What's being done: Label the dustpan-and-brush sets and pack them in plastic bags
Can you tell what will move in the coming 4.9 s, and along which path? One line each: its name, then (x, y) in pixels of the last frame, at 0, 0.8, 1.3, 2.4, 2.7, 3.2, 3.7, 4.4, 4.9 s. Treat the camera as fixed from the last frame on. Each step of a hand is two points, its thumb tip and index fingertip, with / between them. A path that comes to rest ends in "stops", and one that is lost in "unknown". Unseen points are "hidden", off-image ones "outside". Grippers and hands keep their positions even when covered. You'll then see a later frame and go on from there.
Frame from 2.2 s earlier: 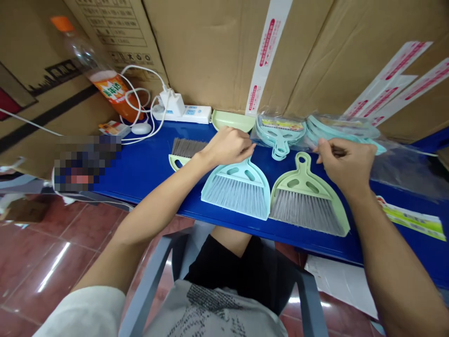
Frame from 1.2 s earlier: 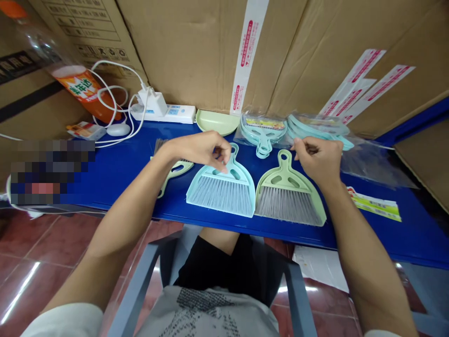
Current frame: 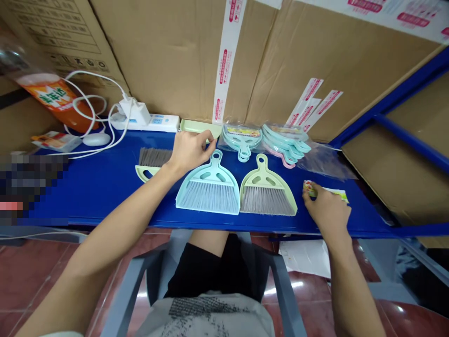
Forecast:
yellow-green product label: (327, 193) (221, 191) (208, 195) stops
yellow-green product label: hidden (321, 191) (321, 191) (321, 191) (321, 191) (323, 192) (326, 193) (321, 190) (335, 188)
left hand: (213, 140)/(209, 145) (217, 132)/(210, 144) (221, 135)/(213, 147) (221, 141)/(213, 151) (221, 145)/(215, 153) (223, 147)/(216, 155) stops
right hand: (304, 190)/(311, 186) (204, 199)/(195, 200) (203, 225)/(189, 204) (303, 197)/(302, 188) (307, 198)/(314, 189) (305, 193)/(305, 191) (305, 199)/(314, 192) (317, 202)/(320, 196) (338, 187)/(340, 179)

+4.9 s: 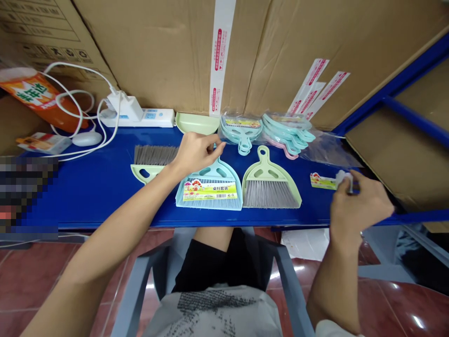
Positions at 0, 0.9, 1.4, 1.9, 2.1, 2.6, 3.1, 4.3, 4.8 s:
yellow-green product label: (343, 179) (273, 190) stops
left hand: (223, 144)/(215, 152) (224, 146)/(216, 153) (225, 146)/(218, 153) (225, 147)/(218, 154) (224, 145)/(217, 153) (218, 191)/(228, 176) (220, 182)/(234, 185) (198, 110)/(205, 116) (199, 106)/(198, 112)
right hand: (346, 177)/(348, 168) (260, 207)/(263, 189) (316, 185)/(320, 176) (326, 181)/(325, 180) (332, 178)/(329, 178) (315, 164)/(306, 166) (302, 112)/(294, 124) unknown

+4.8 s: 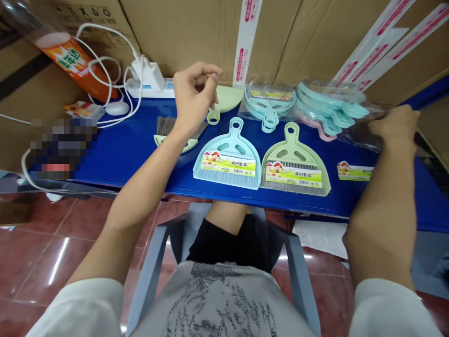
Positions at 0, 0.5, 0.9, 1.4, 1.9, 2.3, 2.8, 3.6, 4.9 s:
light blue dustpan-and-brush set: (229, 158) (229, 158) (229, 158) (229, 158) (229, 158) (229, 158) (229, 158) (249, 147) (283, 165)
yellow-green product label: (228, 164) (228, 164) (228, 164) (228, 164) (228, 164) (228, 164) (228, 164) (251, 151) (288, 168)
clear plastic bag: hidden (406, 56) (287, 82) (283, 84) (257, 84) (225, 74) (211, 49) (217, 80) (225, 137)
left hand: (223, 67)/(221, 76) (237, 80)/(230, 79) (195, 31)/(227, 57) (239, 95)/(237, 90) (228, 84)/(219, 84) (213, 67)/(207, 85) (203, 62)/(204, 76) (200, 53)/(198, 71) (216, 99)/(213, 108)

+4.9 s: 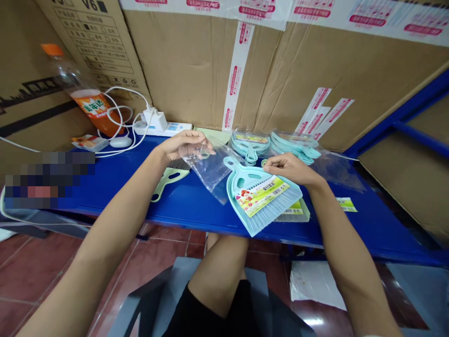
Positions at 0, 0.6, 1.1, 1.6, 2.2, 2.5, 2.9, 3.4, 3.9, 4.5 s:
light blue dustpan-and-brush set: (258, 192) (253, 189) (248, 190) (244, 153) (245, 151) (244, 151) (247, 148) (246, 150) (245, 147) (248, 143)
yellow-green product label: (262, 195) (257, 192) (251, 194) (249, 155) (253, 151) (254, 152) (258, 150) (255, 152) (255, 150) (258, 147)
clear plastic bag: (213, 168) (214, 169) (217, 175) (225, 151) (225, 149) (224, 149) (223, 143) (223, 145) (221, 136) (227, 140)
left hand: (206, 140)/(204, 146) (212, 147)/(216, 141) (222, 161)/(230, 152) (210, 141)/(212, 132) (216, 140)/(216, 130) (216, 141)/(211, 123) (219, 143)/(212, 124) (222, 149)/(221, 131) (216, 136)/(216, 124) (226, 149)/(225, 129)
right hand: (261, 171)/(268, 176) (258, 167)/(260, 174) (252, 171)/(255, 176) (281, 134)/(272, 148) (258, 155)/(263, 149) (259, 155)/(268, 136) (259, 154)/(259, 144) (256, 159)/(255, 144) (255, 160)/(254, 143) (255, 161)/(258, 134)

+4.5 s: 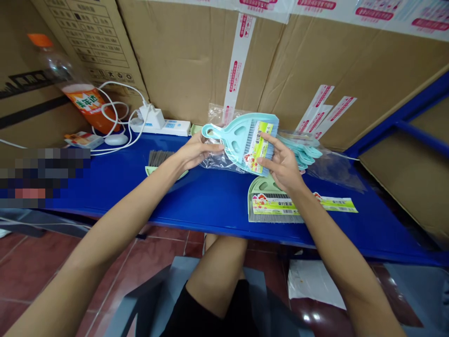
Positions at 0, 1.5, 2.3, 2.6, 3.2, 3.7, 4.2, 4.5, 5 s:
light blue dustpan-and-brush set: (248, 141) (245, 145) (240, 141) (240, 138) (248, 132) (250, 138) stops
yellow-green product label: (259, 146) (252, 147) (249, 143) (249, 141) (259, 132) (257, 135) (256, 136) (254, 134) (252, 134)
clear plastic bag: (226, 139) (244, 145) (248, 143) (249, 141) (262, 135) (256, 136) (255, 136) stops
left hand: (225, 148)/(225, 126) (211, 118)/(218, 129) (206, 114)/(213, 129) (202, 112)/(213, 127) (216, 125)/(223, 131) (228, 146)/(230, 132) (244, 154)/(248, 150) (248, 160)/(251, 146) (246, 158)/(250, 149)
right hand: (256, 160)/(258, 132) (269, 143)/(268, 149) (259, 159)/(256, 146) (264, 161)/(258, 149) (271, 140)/(268, 138) (280, 132)/(285, 120) (246, 159)/(250, 147) (256, 152)/(256, 147) (251, 157)/(248, 152)

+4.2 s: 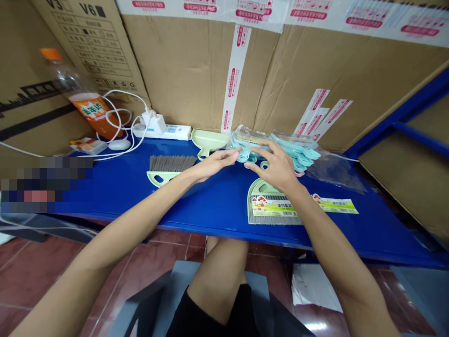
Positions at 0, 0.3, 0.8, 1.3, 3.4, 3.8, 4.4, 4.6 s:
left hand: (242, 157)/(246, 154) (246, 163)/(249, 149) (244, 160)/(249, 152) (229, 155)/(232, 151) (224, 157)/(233, 157) (224, 158)/(232, 159) stops
right hand: (245, 162)/(248, 150) (254, 155)/(254, 150) (249, 160)/(246, 155) (253, 159)/(246, 158) (319, 164)/(324, 157) (319, 164)/(327, 161) (316, 162)/(324, 162) (335, 158)/(337, 159)

